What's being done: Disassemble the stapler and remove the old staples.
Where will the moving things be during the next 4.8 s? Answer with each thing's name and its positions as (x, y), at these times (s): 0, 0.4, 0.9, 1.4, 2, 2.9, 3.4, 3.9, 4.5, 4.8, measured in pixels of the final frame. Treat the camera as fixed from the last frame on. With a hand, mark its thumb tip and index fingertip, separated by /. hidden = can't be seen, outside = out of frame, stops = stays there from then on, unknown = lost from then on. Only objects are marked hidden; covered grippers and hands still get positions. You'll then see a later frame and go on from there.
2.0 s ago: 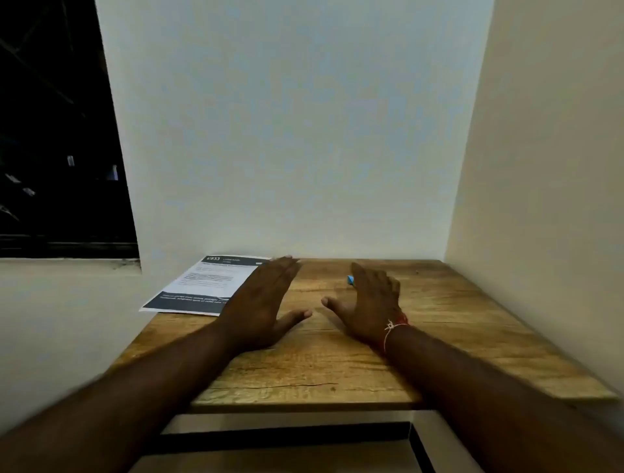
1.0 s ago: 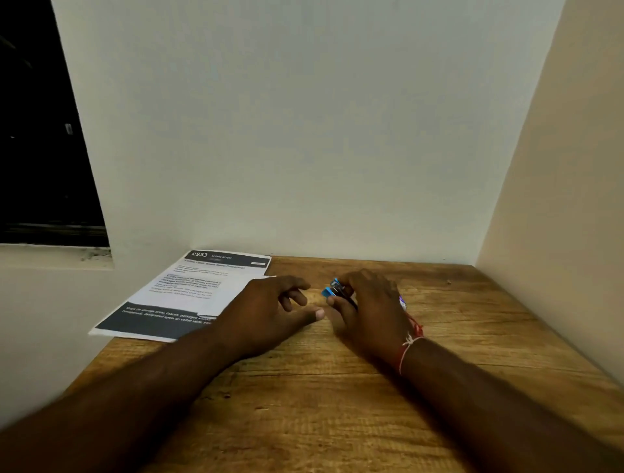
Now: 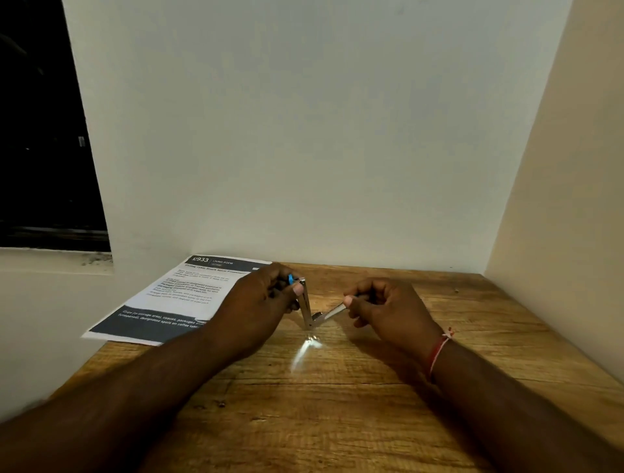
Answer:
small metal stapler with blue tips: (314, 312) (317, 321) (324, 326) (328, 324) (336, 328) (335, 330) (336, 326) (328, 327) (320, 333) (322, 335)
left hand: (298, 285)/(300, 288) (313, 295)/(314, 290) (325, 304)/(322, 289) (315, 300)/(311, 293) (326, 351)/(333, 303) (334, 353)/(342, 312) (334, 346)/(331, 320) (322, 340)/(322, 323) (312, 334)/(319, 319) (321, 341)/(319, 332)
right hand: (349, 298)/(348, 297) (328, 305)/(326, 291) (329, 299)/(327, 299) (342, 293)/(339, 296) (354, 293)/(347, 293) (355, 296)/(347, 298) (357, 295)/(348, 298) (348, 311)/(339, 313) (342, 329)/(337, 327) (340, 333)/(340, 329)

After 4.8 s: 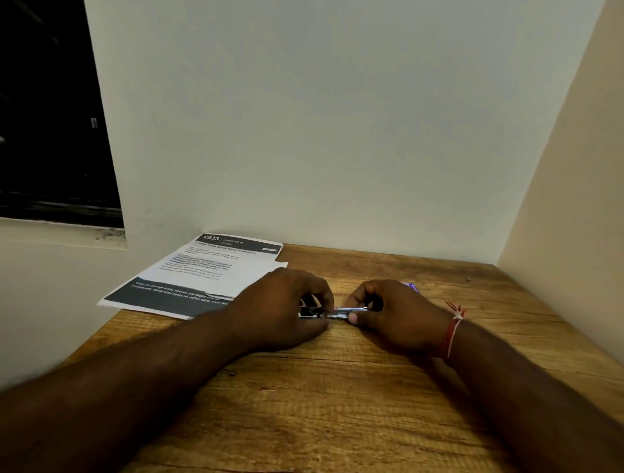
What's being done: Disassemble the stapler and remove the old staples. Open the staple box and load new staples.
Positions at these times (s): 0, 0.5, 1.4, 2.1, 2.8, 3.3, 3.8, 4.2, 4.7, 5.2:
small metal stapler with blue tips: (332, 313) (331, 304) (328, 292) (334, 313) (335, 318) (327, 318) stops
blue and white staple box: (411, 287) (411, 287) (411, 287) (411, 287) (408, 287) (407, 287) (347, 271) (346, 273) (342, 282) (312, 344)
left hand: (331, 320)/(329, 310) (330, 321)/(328, 295) (318, 305)/(322, 282) (331, 290)/(321, 318) (333, 286)/(323, 311) (326, 277)/(318, 300) (325, 262)/(323, 271) (326, 266)/(329, 274) (335, 307)/(332, 275) (292, 357)/(290, 336)
right hand: (350, 313)/(350, 310) (349, 309)/(352, 301) (350, 299)/(350, 293) (358, 285)/(355, 305) (355, 288)/(360, 288) (390, 289)/(409, 296) (346, 283)/(348, 250) (342, 285)/(347, 246) (338, 297)/(342, 259) (337, 351)/(332, 321)

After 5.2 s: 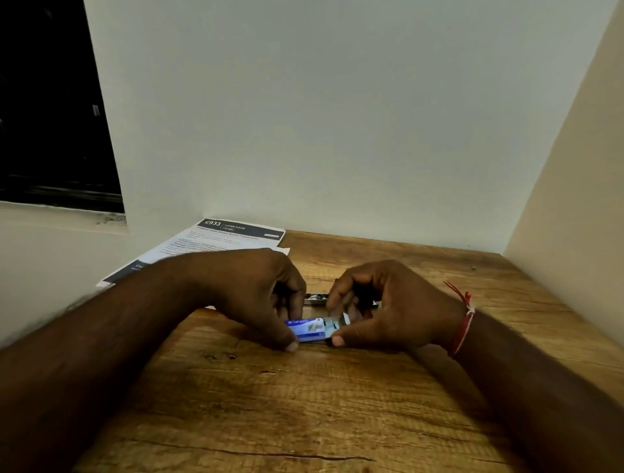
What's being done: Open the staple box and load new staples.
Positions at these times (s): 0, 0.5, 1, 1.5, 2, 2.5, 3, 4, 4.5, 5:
small metal stapler with blue tips: (318, 299) (318, 299) (318, 299) (318, 299) (318, 299) (318, 299) (332, 302) (334, 306) (337, 304) (342, 301)
blue and white staple box: (314, 329) (305, 345) (304, 345) (315, 345) stops
silver strip of staples: hidden hidden hidden (339, 314) (345, 263) (345, 279) (345, 293) (338, 298) (337, 298) hidden
left hand: (293, 342)/(291, 320) (288, 351)/(284, 329) (287, 351)/(284, 329) (326, 309)/(334, 279) (329, 261)/(328, 261) (330, 261)/(329, 268) (330, 289)/(341, 267) (325, 295)/(339, 272) (323, 294)/(338, 274) (324, 295)/(336, 278)
right hand: (340, 336)/(335, 305) (332, 346)/(327, 332) (332, 343)/(332, 342) (343, 300)/(342, 308) (361, 261)/(350, 261) (349, 271)/(343, 254) (353, 289)/(342, 285) (351, 298)/(340, 292) (348, 301)/(339, 293) (364, 303)/(358, 294)

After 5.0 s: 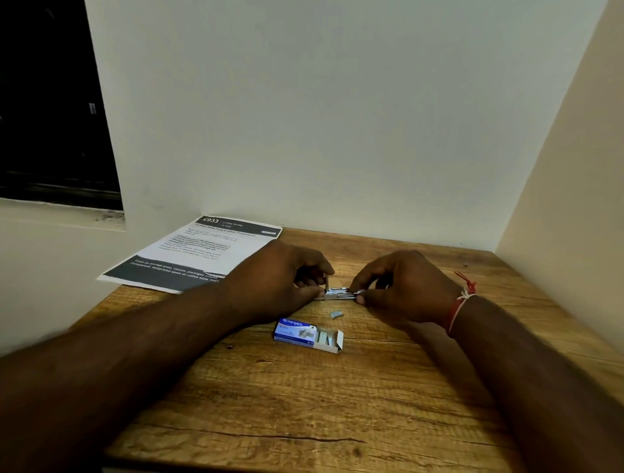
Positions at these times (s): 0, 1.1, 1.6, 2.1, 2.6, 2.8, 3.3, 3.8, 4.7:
small metal stapler with blue tips: (335, 294) (341, 298) (330, 296) (318, 295) stops
blue and white staple box: (308, 335) (308, 335) (308, 335) (322, 334) (317, 332) (317, 332) (316, 332) (313, 330) (313, 315)
short piece of staples: (336, 314) (336, 314) (336, 314) (333, 313) (331, 327) hidden hidden hidden hidden
left hand: (319, 289)/(331, 272) (333, 292)/(344, 286) (313, 299)/(322, 276) (307, 348)/(297, 319) (306, 348)/(294, 320) (305, 348)/(292, 319) (299, 349)/(292, 318) (302, 344)/(294, 317) (303, 325)/(299, 308)
right hand: (358, 297)/(352, 288) (357, 298)/(356, 292) (350, 296)/(343, 275) (340, 310)/(334, 307) (338, 325)/(331, 319) (337, 323)/(326, 311) (355, 340)/(343, 316) (344, 331)/(332, 316) (339, 318)/(322, 294)

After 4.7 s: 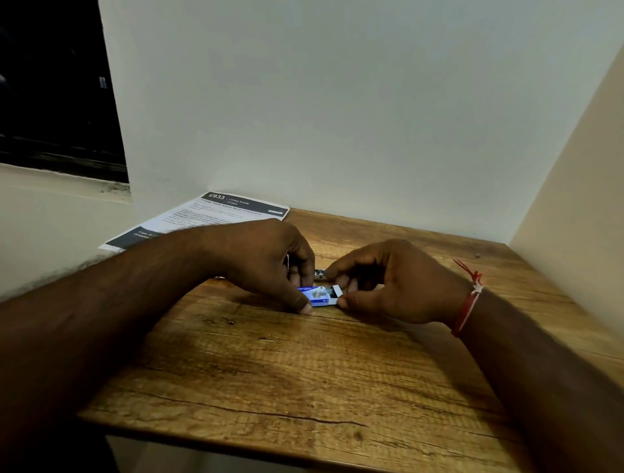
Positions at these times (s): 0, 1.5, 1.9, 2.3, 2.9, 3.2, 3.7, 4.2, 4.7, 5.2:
right hand: (346, 300)/(330, 275) (350, 300)/(342, 289) (349, 299)/(347, 296) (348, 297)/(346, 295) (345, 292)/(344, 288) (350, 299)/(347, 296) (343, 291)/(342, 289) (334, 292)/(343, 290) (339, 294)/(334, 286) (337, 294)/(334, 290)

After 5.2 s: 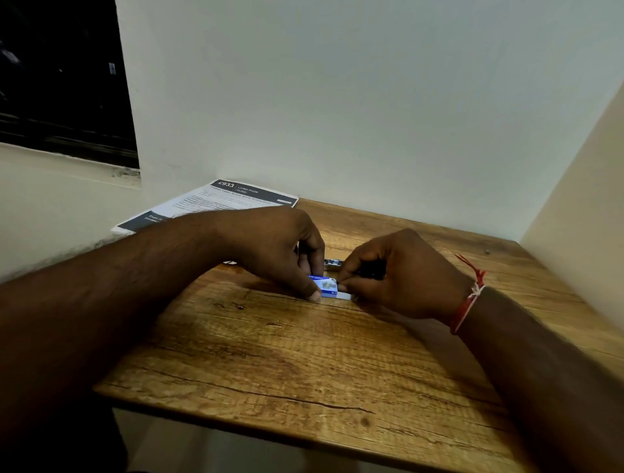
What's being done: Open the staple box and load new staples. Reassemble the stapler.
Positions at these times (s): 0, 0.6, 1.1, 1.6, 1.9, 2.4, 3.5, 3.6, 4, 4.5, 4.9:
small metal stapler with blue tips: (332, 264) (332, 264) (332, 264) (332, 264) (332, 264) (332, 264) (332, 264) (332, 264) (335, 266) (338, 253) (346, 250)
blue and white staple box: (329, 287) (330, 285) (327, 284) (329, 283) (329, 283) (332, 282) (455, 256) (454, 254) (464, 258) stops
left hand: (317, 292)/(316, 277) (320, 293)/(316, 276) (319, 291)/(314, 274) (325, 292)/(316, 276) (325, 292)/(316, 275) (325, 291)/(323, 271) (301, 276)/(303, 251) (298, 275)/(299, 252) (294, 262)/(287, 254) (315, 237)/(310, 230) (341, 244)/(333, 231)
right hand: (346, 283)/(343, 280) (365, 297)/(353, 269) (348, 289)/(345, 276) (346, 288)/(343, 276) (352, 294)/(340, 260) (346, 299)/(338, 268) (440, 267)/(478, 274) (440, 260)/(470, 266) (365, 284)/(364, 266) (367, 253)/(369, 245) (360, 242)/(356, 228)

